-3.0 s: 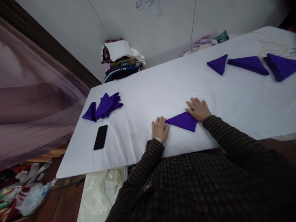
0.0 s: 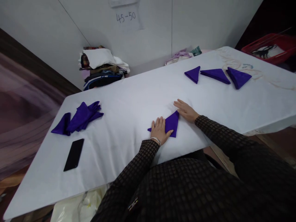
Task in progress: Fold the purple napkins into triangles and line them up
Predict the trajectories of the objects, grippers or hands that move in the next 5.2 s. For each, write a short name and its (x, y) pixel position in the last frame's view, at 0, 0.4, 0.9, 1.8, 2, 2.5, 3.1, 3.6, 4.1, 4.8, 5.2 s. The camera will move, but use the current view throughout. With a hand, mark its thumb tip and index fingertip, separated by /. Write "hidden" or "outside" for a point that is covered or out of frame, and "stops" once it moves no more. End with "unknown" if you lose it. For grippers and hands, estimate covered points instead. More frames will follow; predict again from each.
purple folded napkin: (169, 126) (169, 127) (169, 123) (164, 120) stops
left hand: (171, 129)/(165, 119) (169, 135)/(166, 121) (159, 129)/(164, 122) (156, 124)/(156, 117) (155, 124)/(156, 117) (155, 124)/(156, 117) (152, 130)/(151, 124) (148, 133)/(149, 131) stops
right hand: (178, 110)/(172, 105) (182, 122)/(173, 119) (180, 124)/(172, 119) (177, 118)/(174, 116) (165, 120)/(161, 114) (163, 126)/(163, 115) (169, 127)/(167, 116) stops

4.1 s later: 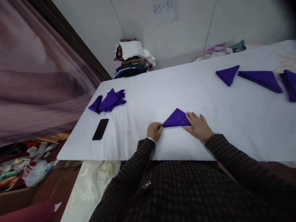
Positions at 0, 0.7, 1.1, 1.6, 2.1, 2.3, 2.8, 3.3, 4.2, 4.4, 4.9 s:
left hand: (160, 127)/(162, 126) (160, 126)/(162, 126) (160, 125)/(163, 125) (159, 127)/(163, 126) (159, 129)/(161, 124) (162, 128)/(163, 125) (161, 126)/(163, 127) (171, 123)/(165, 126) (170, 124)/(172, 124) (179, 121)/(171, 124) (182, 122)/(172, 122)

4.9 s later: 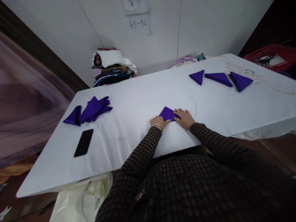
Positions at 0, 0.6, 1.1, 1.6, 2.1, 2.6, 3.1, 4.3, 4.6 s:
left hand: (171, 119)/(162, 121) (160, 123)/(160, 123) (151, 127)/(153, 127) (153, 126)/(154, 126) (153, 125)/(154, 120) (177, 121)/(172, 112) (176, 120)/(173, 112) (174, 122)/(171, 111) (166, 125)/(159, 115)
right hand: (174, 118)/(172, 112) (179, 118)/(173, 113) (179, 118)/(173, 113) (179, 118)/(173, 113) (179, 119)/(173, 113) (179, 119)/(175, 113) (194, 121)/(192, 114) (167, 119)/(168, 110) (167, 120)/(167, 112)

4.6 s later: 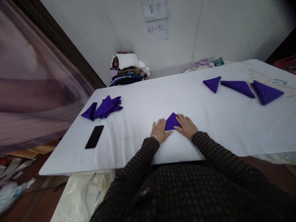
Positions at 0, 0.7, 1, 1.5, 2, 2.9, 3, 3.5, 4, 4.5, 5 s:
left hand: (172, 131)/(166, 120) (159, 132)/(160, 129) (159, 130)/(160, 129) (158, 131)/(160, 130) (158, 131)/(160, 130) (157, 132)/(159, 132) (156, 132)/(157, 133) (184, 128)/(181, 118) (167, 131)/(160, 122) (183, 125)/(177, 115) (184, 126)/(177, 116)

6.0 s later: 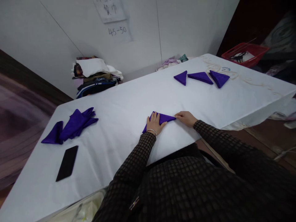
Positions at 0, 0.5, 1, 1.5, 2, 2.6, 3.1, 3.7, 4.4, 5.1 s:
purple folded napkin: (159, 120) (158, 119) (157, 113) (161, 117) (161, 119) (163, 120) (164, 121) (165, 123) (165, 123) (168, 123)
left hand: (166, 121)/(159, 114) (157, 117)/(154, 111) (156, 111)/(156, 110) (158, 129)/(164, 127) (149, 120)/(152, 115) (146, 123)/(148, 115) (148, 126)/(149, 118) (150, 128)/(153, 123) (151, 131)/(153, 125) (153, 128)/(154, 129)
right hand: (176, 116)/(173, 118) (170, 119)/(171, 118) (171, 114)/(169, 113) (175, 116)/(171, 117) (177, 117)/(171, 117) (176, 115)/(172, 115) (175, 118)/(171, 117) (170, 117)/(170, 116) stops

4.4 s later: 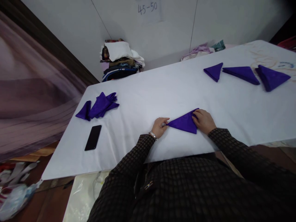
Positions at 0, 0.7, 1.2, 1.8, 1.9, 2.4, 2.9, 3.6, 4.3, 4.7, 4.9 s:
purple folded napkin: (186, 122) (188, 122) (187, 123) (186, 123) (186, 123) (186, 123) (186, 123) (188, 123) (188, 124) (180, 108) (179, 115)
left hand: (167, 126)/(170, 120) (170, 124)/(171, 125) (168, 124)/(170, 126) (166, 125)/(172, 119) (174, 125)/(179, 118) (185, 133)/(181, 119) unknown
right hand: (193, 117)/(191, 114) (192, 117)/(191, 113) (192, 116)/(190, 112) (192, 116)/(191, 111) (192, 116)/(191, 111) (185, 118)/(186, 111) (182, 119)/(183, 109) (193, 112)/(188, 109) (196, 113)/(195, 113) (193, 107)/(189, 107) (194, 118)/(189, 119)

